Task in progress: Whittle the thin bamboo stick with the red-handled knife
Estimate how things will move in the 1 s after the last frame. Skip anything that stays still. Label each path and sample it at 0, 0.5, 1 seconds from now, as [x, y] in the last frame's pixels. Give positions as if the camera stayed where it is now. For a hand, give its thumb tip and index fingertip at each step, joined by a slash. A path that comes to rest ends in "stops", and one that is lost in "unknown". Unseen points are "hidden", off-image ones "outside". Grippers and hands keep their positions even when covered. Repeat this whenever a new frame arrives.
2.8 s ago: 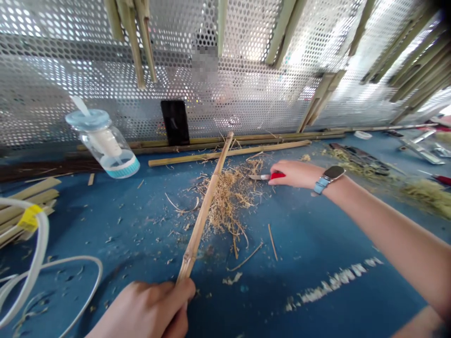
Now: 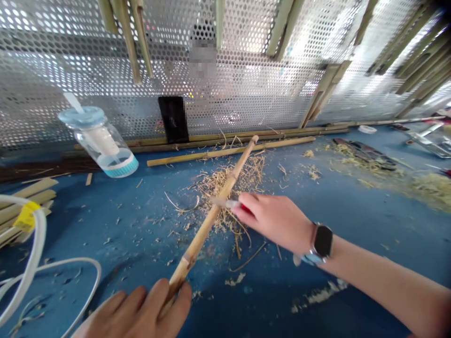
red-handled knife: [237, 205] [243, 201] [246, 192]
right hand: [234, 208]/[243, 211] [236, 202]/[248, 208] [237, 195]/[251, 201]

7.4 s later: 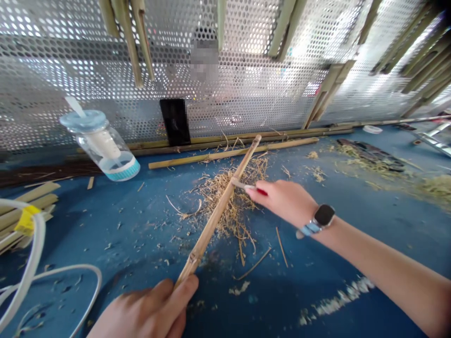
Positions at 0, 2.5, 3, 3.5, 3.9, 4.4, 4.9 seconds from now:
red-handled knife: [256, 190] [239, 228] [252, 197] [238, 251] [235, 270] [233, 266] [240, 265]
right hand: [243, 199]/[259, 209] [229, 227]/[252, 231] [238, 210]/[257, 218] [224, 260]/[249, 257] [220, 276]/[247, 269] [220, 276]/[245, 267] [224, 272]/[252, 271]

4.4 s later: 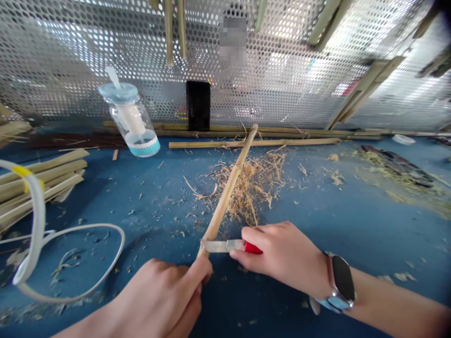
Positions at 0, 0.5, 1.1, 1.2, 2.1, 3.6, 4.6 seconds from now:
red-handled knife: [245, 246] [251, 246] [245, 245] [247, 242] [248, 246] [245, 248] [264, 185]
left hand: [197, 284]/[203, 297] [197, 282]/[206, 292] [193, 291]/[205, 294] [195, 290]/[206, 293] [195, 299]/[204, 300] [192, 307]/[203, 298] unknown
right hand: [233, 252]/[254, 249] [236, 249]/[261, 254] [231, 250]/[256, 250] [231, 248]/[255, 247] [230, 251]/[256, 252] [231, 247]/[257, 246] [249, 195]/[266, 205]

